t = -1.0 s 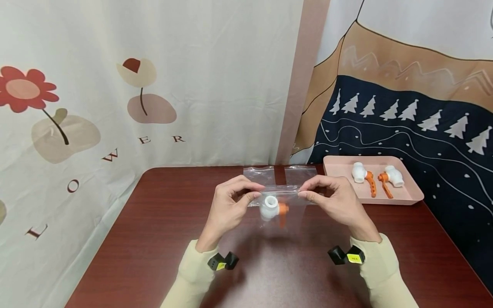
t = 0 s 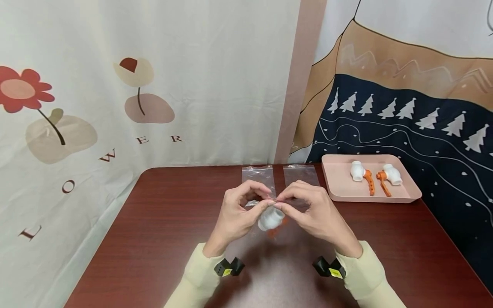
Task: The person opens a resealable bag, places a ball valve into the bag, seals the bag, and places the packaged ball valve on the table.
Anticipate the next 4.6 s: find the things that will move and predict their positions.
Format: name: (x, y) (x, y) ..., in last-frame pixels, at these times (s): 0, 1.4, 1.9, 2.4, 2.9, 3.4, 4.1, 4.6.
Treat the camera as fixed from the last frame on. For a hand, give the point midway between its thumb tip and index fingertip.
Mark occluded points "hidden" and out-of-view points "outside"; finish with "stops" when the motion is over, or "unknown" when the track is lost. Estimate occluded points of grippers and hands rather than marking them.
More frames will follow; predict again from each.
left hand: (265, 199) (271, 206) (267, 203) (268, 204) (265, 202) (262, 199) (257, 195) (254, 194)
right hand: (270, 205) (274, 207) (275, 206) (277, 206) (278, 205) (282, 203) (287, 200) (289, 199)

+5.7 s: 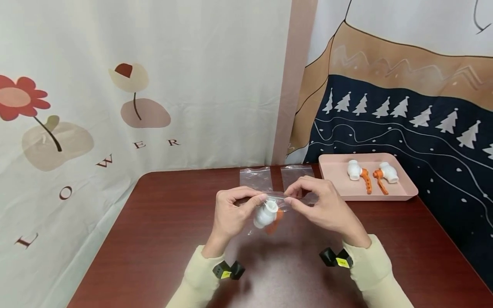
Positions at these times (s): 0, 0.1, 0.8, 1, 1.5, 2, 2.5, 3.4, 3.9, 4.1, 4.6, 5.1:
clear zip bag containing a ball valve: (271, 215) (272, 216) (272, 221) (272, 221) (267, 213) (265, 211) (273, 211) (279, 217) (254, 212) (242, 208) (211, 201) (188, 204)
left hand: (260, 197) (262, 199) (268, 205) (266, 204) (252, 194) (246, 191) (250, 188) (262, 208) (239, 203) (225, 199) (195, 191) (174, 195)
right hand: (280, 201) (276, 203) (271, 208) (271, 208) (281, 204) (289, 203) (289, 192) (291, 184) (304, 186) (316, 188) (326, 197) (326, 196)

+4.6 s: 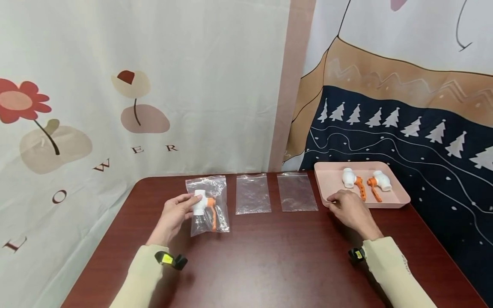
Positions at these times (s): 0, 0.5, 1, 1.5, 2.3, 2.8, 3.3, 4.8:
clear zip bag containing a ball valve: (208, 205) (185, 208) (173, 218) stops
empty clear zip bag: (253, 193) (253, 193) (253, 193) (253, 193) (253, 193) (253, 193) (253, 193) (249, 209)
left hand: (192, 196) (171, 200) (159, 210) (155, 211) (162, 191) (199, 185) (233, 194) (245, 221)

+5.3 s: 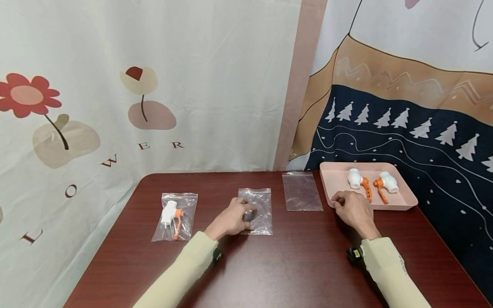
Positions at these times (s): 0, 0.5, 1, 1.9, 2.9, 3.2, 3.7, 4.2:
empty clear zip bag: (255, 211) (254, 211) (254, 211) (251, 212) (246, 212) (248, 212) (257, 210) (267, 210)
left hand: (248, 218) (239, 195) (237, 194) (235, 196) (230, 188) (231, 187) (240, 186) (251, 187)
right hand: (328, 203) (328, 203) (328, 202) (328, 203) (328, 203) (328, 203) (326, 201) (315, 187)

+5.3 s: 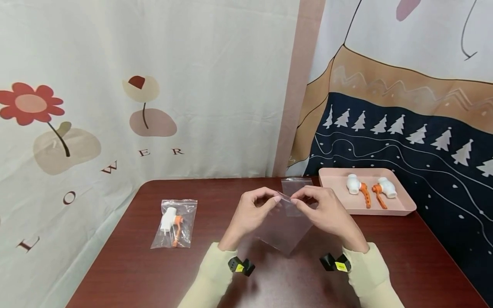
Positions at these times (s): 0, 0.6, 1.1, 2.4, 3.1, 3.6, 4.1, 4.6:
empty clear zip bag: (279, 222) (280, 223) (286, 218) (282, 212) (280, 213) (274, 211) (278, 217) (279, 217)
left hand: (274, 199) (273, 199) (272, 200) (275, 209) (261, 211) (244, 209) (252, 212) (264, 208)
right hand: (285, 202) (285, 209) (284, 207) (277, 205) (285, 209) (290, 211) (294, 215) (295, 211)

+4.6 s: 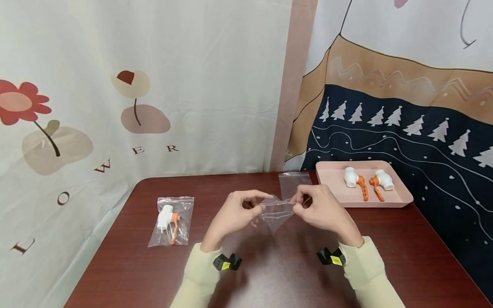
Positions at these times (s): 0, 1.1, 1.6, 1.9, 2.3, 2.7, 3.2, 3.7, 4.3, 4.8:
left hand: (261, 205) (256, 194) stops
right hand: (293, 207) (283, 198) (294, 189) (305, 181) (321, 177) (335, 172) (347, 173) (344, 178) (343, 179) (340, 175)

